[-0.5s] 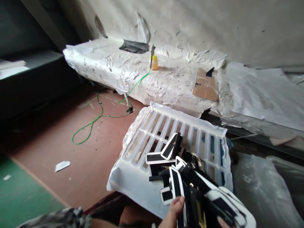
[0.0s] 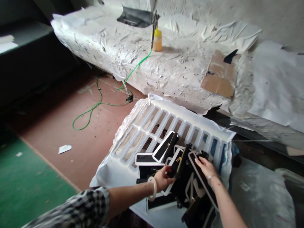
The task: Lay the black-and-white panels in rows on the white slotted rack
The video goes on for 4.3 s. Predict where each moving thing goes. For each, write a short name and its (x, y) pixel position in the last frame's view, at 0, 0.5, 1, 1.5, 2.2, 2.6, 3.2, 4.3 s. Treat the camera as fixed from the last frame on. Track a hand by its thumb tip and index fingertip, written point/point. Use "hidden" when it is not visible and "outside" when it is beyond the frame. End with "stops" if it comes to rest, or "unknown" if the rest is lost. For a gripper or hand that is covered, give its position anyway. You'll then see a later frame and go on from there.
pile of black-and-white panels: (178, 181) (178, 181) (176, 142) stops
black-and-white panel: hidden (198, 170) (149, 140) (138, 112) (147, 111) (147, 113) stops
left hand: (173, 182)/(171, 168) (170, 172)/(168, 166) (137, 129)/(143, 125) (132, 119)/(133, 122) (135, 114)/(137, 114) (136, 120)/(139, 118) (138, 115)/(139, 116) (139, 120)/(147, 112)
right hand: (196, 158)/(199, 158) (194, 172)/(203, 168) (154, 151)/(148, 134) unknown

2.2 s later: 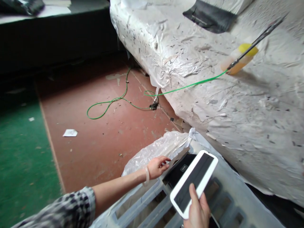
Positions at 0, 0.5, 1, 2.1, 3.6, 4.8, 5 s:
black-and-white panel: (194, 181) (187, 173) (179, 164) (178, 162) (177, 160) stops
black-and-white panel: hidden hidden hidden hidden (205, 198) (209, 210) (205, 200)
left hand: (168, 166)/(170, 162) (164, 169)/(169, 167) (169, 163)/(170, 162) (167, 168)/(182, 159) (175, 172)/(185, 165) (201, 208)/(193, 206) (198, 204)/(193, 197)
right hand: (193, 184)/(193, 184) (186, 171)/(186, 172) (177, 167)/(173, 168) (175, 163)/(173, 172) (211, 210)/(213, 205) (225, 217)/(219, 214) (220, 202)/(216, 201)

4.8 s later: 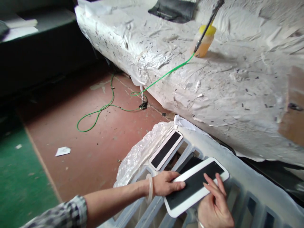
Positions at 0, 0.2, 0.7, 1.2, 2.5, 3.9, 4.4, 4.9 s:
black-and-white panel: (196, 186) (192, 177) (192, 168) (185, 161) (177, 159) stops
left hand: (186, 184)/(182, 186) (182, 181)/(181, 178) (186, 172)/(183, 168) (176, 167)/(172, 164) (166, 161)/(168, 155) (171, 165)/(177, 156) (172, 166)/(178, 157) (176, 170)/(182, 161)
right hand: (208, 186)/(202, 185) (204, 175)/(200, 175) (201, 161)/(200, 162) (194, 158)/(190, 157) (181, 154)/(187, 152) outside unknown

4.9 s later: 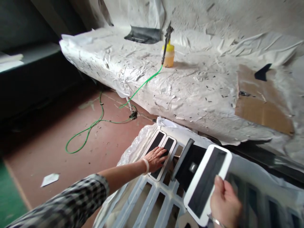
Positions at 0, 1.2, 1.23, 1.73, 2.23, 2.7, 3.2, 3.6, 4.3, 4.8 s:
black-and-white panel: hidden (184, 173) (184, 172) (176, 167) (173, 162) (175, 164) stops
black-and-white panel: hidden hidden hidden hidden hidden outside outside outside (209, 193) (201, 183)
left hand: (163, 166)/(168, 157) (168, 165)/(168, 160) (168, 165)/(168, 160) (171, 164)/(171, 156) (168, 166)/(173, 158) (169, 171)/(175, 161) (172, 171)/(176, 162) (172, 173)/(178, 164) (174, 176)/(178, 164) (177, 176)/(179, 164)

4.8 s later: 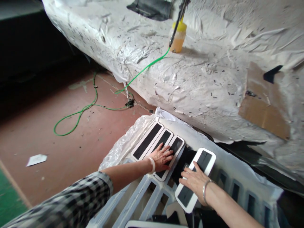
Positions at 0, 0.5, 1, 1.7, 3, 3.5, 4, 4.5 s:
black-and-white panel: (196, 179) (186, 170) (182, 169) (182, 169) (185, 170) stops
left hand: (171, 169)/(174, 157) (173, 165)/(174, 160) (175, 162)/(181, 159) (176, 164)/(182, 159) (174, 166)/(181, 159) (174, 166)/(182, 159) (193, 196)/(194, 183) outside/(190, 226)
right hand: (203, 201)/(181, 184) (187, 186)/(174, 175) (177, 176)/(171, 173) (181, 170)/(190, 168) (187, 174)/(188, 177) outside outside outside

